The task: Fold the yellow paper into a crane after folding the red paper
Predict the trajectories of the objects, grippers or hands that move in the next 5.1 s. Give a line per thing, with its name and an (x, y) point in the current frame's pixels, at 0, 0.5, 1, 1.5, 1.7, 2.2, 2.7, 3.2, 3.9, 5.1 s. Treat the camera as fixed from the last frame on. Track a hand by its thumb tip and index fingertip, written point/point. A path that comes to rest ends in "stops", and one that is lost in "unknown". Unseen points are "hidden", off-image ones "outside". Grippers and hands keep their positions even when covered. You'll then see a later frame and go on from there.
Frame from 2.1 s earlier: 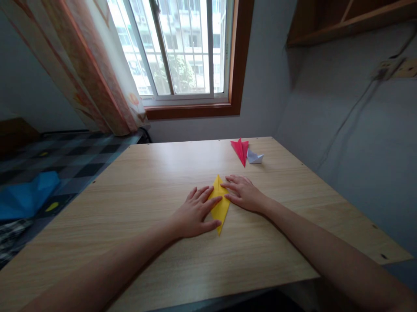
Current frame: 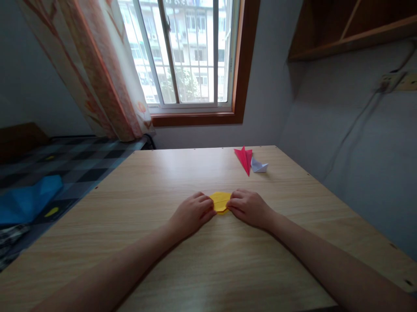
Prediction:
left hand: (216, 212)/(213, 213) (212, 207)/(215, 207) (214, 211)/(222, 209) (213, 211)/(220, 211) (213, 213)/(218, 212) (210, 212)/(217, 212) (212, 215)/(214, 213) (211, 216)/(218, 211) (213, 215)/(215, 211) (211, 221)/(219, 205)
right hand: (229, 207)/(230, 211) (231, 202)/(228, 204) (232, 203)/(224, 206) (233, 206)/(225, 209) (235, 205)/(227, 209) (240, 203)/(233, 210) (238, 203)/(232, 208) (235, 206)/(224, 203) (235, 216)/(224, 218) (230, 210)/(226, 211)

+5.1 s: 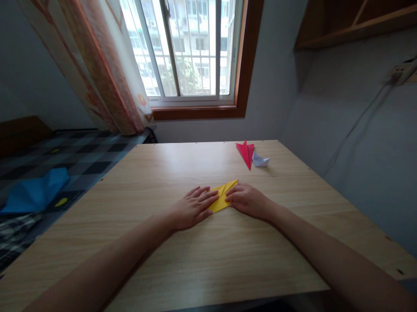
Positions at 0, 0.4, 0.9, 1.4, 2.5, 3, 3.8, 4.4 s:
left hand: (211, 212)/(219, 198) (209, 211)/(220, 202) (208, 210)/(219, 204) (209, 210)/(221, 203) (211, 210)/(225, 202) (211, 210)/(225, 203) (210, 211)/(224, 204) (209, 210)/(217, 208)
right hand: (230, 203)/(226, 204) (228, 205)/(227, 205) (228, 203)/(229, 204) (230, 198)/(232, 200) (230, 196)/(233, 197) (231, 196)/(232, 196) (233, 195)/(232, 193) (236, 194)/(231, 196)

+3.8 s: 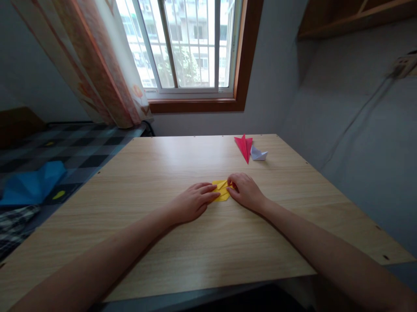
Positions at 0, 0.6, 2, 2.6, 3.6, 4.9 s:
yellow origami paper: (222, 190) (222, 191) (218, 191) (218, 191) (218, 190) (218, 198)
left hand: (207, 203)/(221, 196) (206, 203)/(214, 200) (210, 195)/(213, 194) (211, 197)/(212, 193) (212, 198)/(216, 197) (211, 195)/(208, 202)
right hand: (230, 188)/(229, 186) (233, 187)/(228, 189) (226, 200)/(222, 195) (224, 197)/(223, 196) (223, 198)/(222, 196) (228, 187)/(226, 186)

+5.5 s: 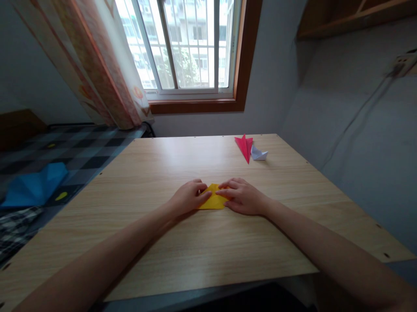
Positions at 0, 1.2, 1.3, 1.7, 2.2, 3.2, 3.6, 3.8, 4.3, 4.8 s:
yellow origami paper: (214, 198) (220, 191) (220, 191) (220, 190) stops
left hand: (212, 192)/(204, 200) (216, 200)/(221, 198) (216, 200)/(219, 198) (215, 201)/(214, 200) (213, 197)/(210, 200) (209, 194)/(216, 194) (210, 195)/(219, 195) (210, 195)/(220, 196) (209, 195)/(219, 195) (213, 199)/(217, 198)
right hand: (226, 203)/(216, 195) (227, 197)/(219, 190) (227, 197)/(220, 194) (227, 196)/(223, 198) (228, 197)/(227, 198) (230, 190)/(231, 191) (231, 189)/(229, 190) (234, 189)/(228, 191) (227, 190)/(227, 188) (225, 191)/(226, 188)

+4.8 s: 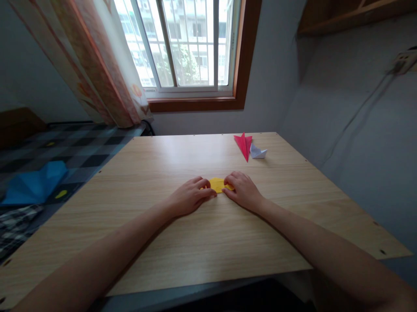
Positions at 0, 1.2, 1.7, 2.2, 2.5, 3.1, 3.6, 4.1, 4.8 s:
right hand: (224, 189)/(225, 186) (230, 191)/(220, 195) (229, 193)/(218, 195) (230, 192)/(221, 195) (230, 192)/(222, 196) (225, 195)/(222, 197) (224, 196)/(221, 196) (223, 196)/(222, 197) (226, 190)/(227, 192)

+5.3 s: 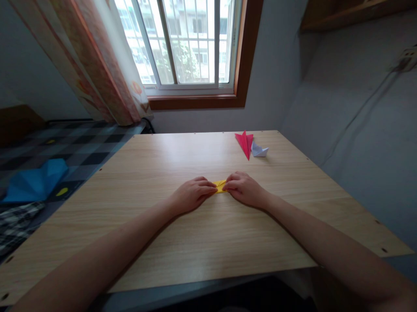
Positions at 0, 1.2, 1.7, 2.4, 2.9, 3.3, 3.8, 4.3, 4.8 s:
left hand: (214, 193)/(220, 193) (204, 193)/(219, 194) (205, 192)/(218, 194) (211, 194)/(218, 194) (212, 196)/(217, 195) (216, 196)/(216, 194) (217, 193)/(215, 193) (217, 191)/(216, 194) (215, 189)/(216, 193)
right hand: (228, 189)/(224, 192) (229, 193)/(221, 195) (233, 191)/(228, 196) (238, 186)/(235, 192) (230, 192)/(225, 195) (229, 189)/(227, 192) (227, 191)/(222, 190) (225, 188)/(222, 190) (225, 182)/(220, 182)

